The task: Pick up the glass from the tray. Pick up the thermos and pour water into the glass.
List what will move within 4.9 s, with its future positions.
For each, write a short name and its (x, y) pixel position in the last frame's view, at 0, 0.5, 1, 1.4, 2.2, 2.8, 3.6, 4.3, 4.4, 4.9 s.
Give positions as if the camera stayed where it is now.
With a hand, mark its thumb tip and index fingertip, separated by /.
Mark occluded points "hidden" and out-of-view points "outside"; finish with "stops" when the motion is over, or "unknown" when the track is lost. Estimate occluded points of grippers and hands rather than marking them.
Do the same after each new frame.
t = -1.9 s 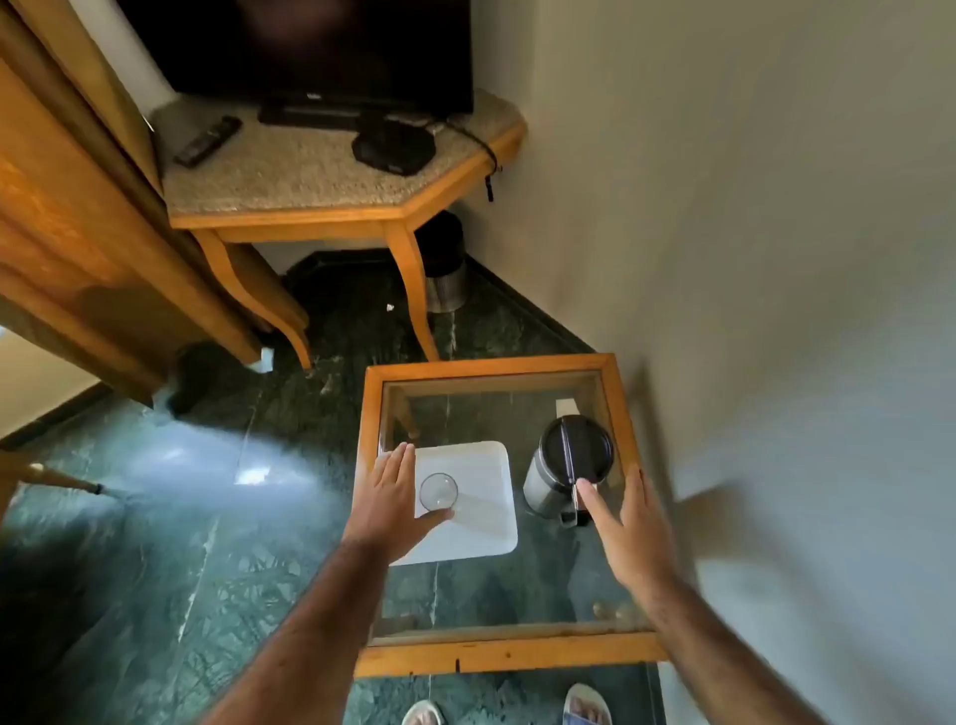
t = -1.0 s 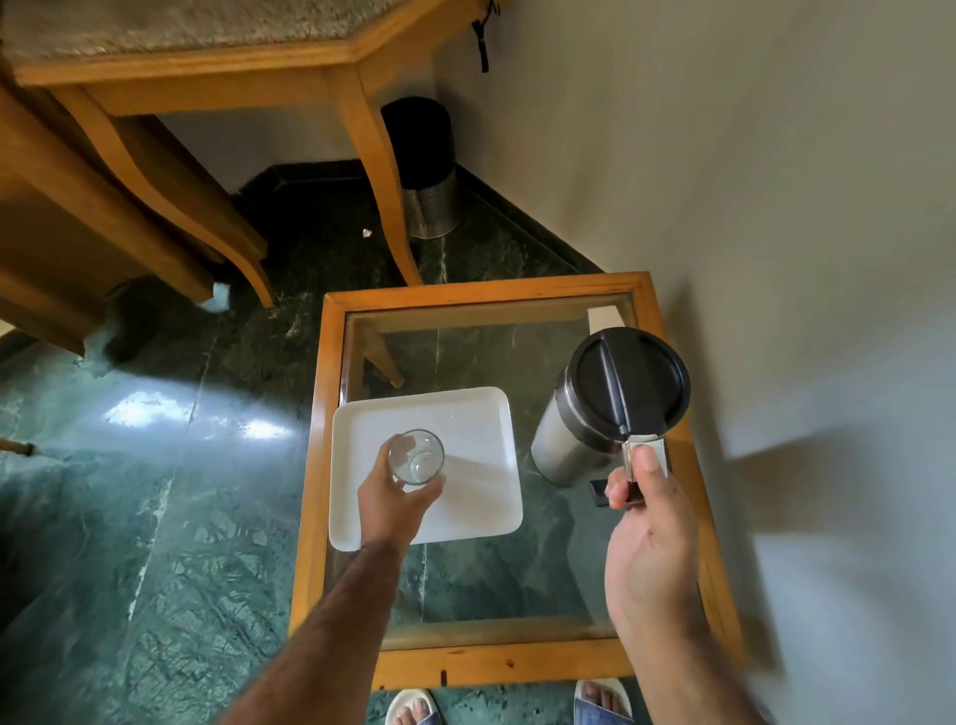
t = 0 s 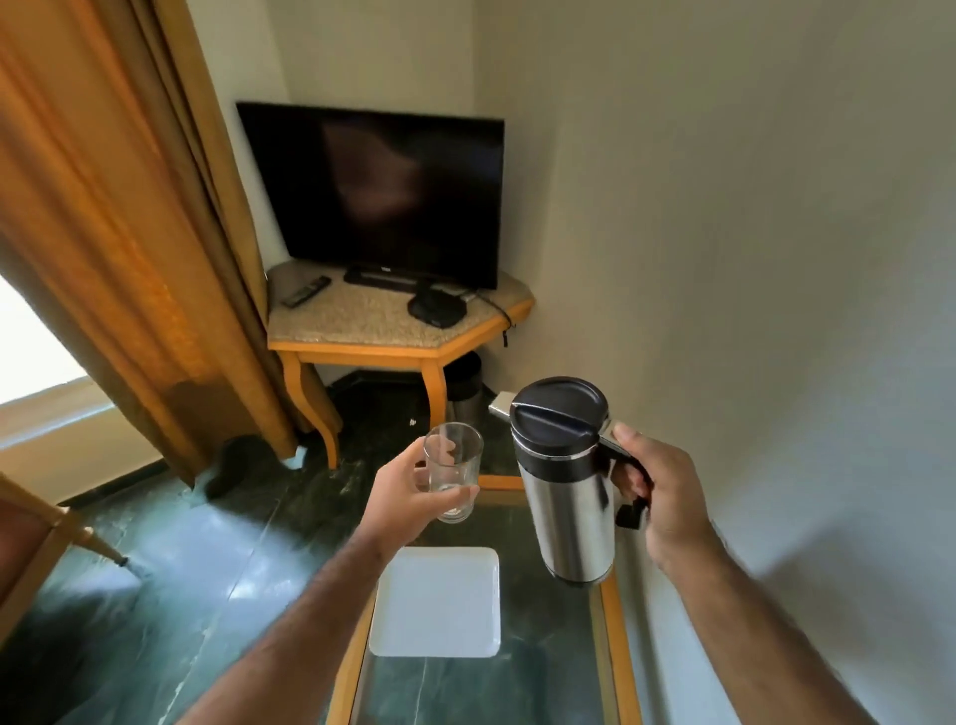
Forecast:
clear drinking glass: (453, 471) (436, 430) (416, 424) (405, 425) (406, 439) (407, 436) (397, 423) stops
steel thermos with black lid and handle: (566, 481) (587, 428) (588, 399) (624, 378) (621, 357) (602, 329) (606, 315) (595, 304) stops
left hand: (477, 488)/(459, 445) (470, 450)/(444, 393) (460, 443)/(432, 375) (448, 448)/(420, 380) (446, 464)/(419, 393) (445, 459)/(420, 396) (435, 444)/(405, 381) (437, 443)/(403, 385) (436, 444)/(402, 385) (432, 439)/(397, 378)
right hand: (619, 432)/(648, 486) (594, 285)/(670, 332) (510, 221)/(602, 244) (476, 190)/(583, 202) (431, 214)/(494, 230) (388, 197)/(436, 212) (392, 202)/(448, 201) (378, 197)/(439, 197) (378, 199)/(447, 195) (387, 194)/(451, 212)

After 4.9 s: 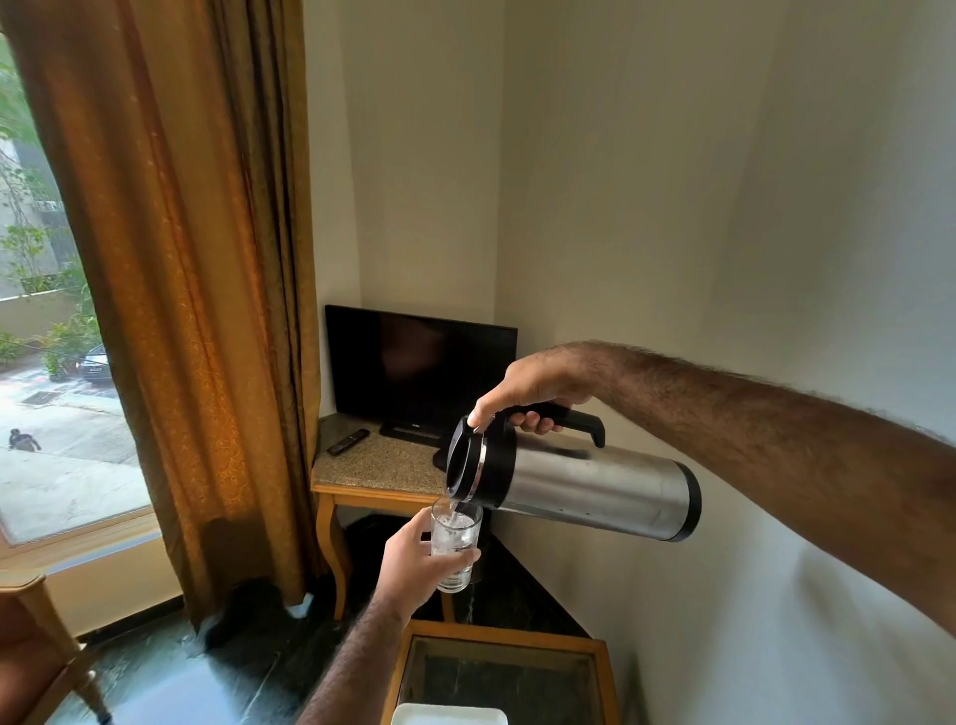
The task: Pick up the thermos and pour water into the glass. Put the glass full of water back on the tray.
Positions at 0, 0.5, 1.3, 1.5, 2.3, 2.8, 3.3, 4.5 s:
clear drinking glass: (456, 546) (455, 545) (453, 543) (453, 541) (445, 537) (442, 528) (443, 538) (449, 721)
steel thermos with black lid and handle: (572, 483) (569, 481) (565, 479) (565, 480) (553, 483) (539, 510) (533, 542) (552, 681)
left hand: (476, 562)/(456, 517) (477, 561)/(456, 519) (475, 559)/(451, 515) (476, 557)/(453, 514) (467, 553)/(446, 510) (467, 543)/(443, 502) (468, 551)/(442, 519) outside/(451, 704)
right hand: (474, 425)/(501, 430) (474, 422)/(507, 431) (469, 422)/(492, 429) (468, 425)/(497, 426) (469, 422)/(507, 427) (509, 427)/(549, 447) (571, 490)/(568, 516) (579, 713)/(565, 724)

